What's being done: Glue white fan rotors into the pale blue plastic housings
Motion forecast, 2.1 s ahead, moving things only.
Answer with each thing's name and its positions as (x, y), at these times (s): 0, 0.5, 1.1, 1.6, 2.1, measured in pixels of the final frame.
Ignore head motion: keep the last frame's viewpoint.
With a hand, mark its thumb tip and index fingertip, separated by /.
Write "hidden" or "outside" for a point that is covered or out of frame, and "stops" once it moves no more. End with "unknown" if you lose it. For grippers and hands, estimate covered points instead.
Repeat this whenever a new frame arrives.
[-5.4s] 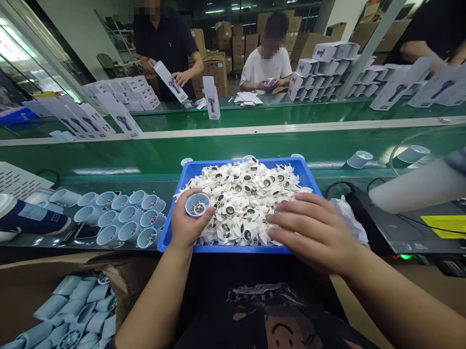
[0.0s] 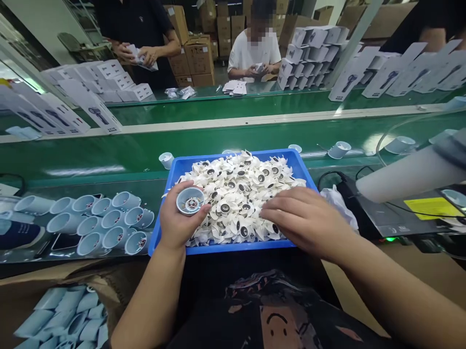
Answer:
pale blue plastic housing: (190, 202) (184, 208) (186, 208) (174, 203) (194, 241)
left hand: (211, 203)/(193, 185) (213, 206)/(199, 187) (214, 206)/(201, 188) (206, 203)/(182, 185) (223, 230)/(225, 207)

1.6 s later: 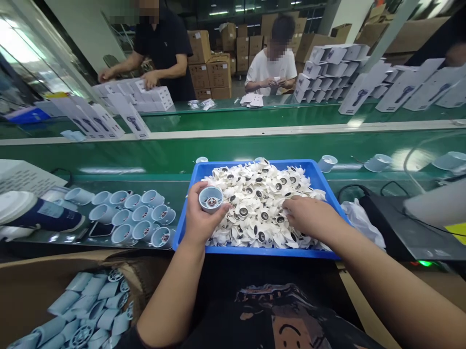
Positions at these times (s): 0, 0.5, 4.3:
pale blue plastic housing: (210, 199) (241, 226) (233, 158)
pale blue plastic housing: (163, 214) (163, 214) (284, 234)
white hanging glue dispenser: (442, 202) hidden (461, 155)
left hand: (229, 204)/(208, 186) (245, 231)/(248, 208) (294, 254)/(294, 207)
right hand: (290, 212)/(288, 211) (257, 227)/(244, 223) unknown

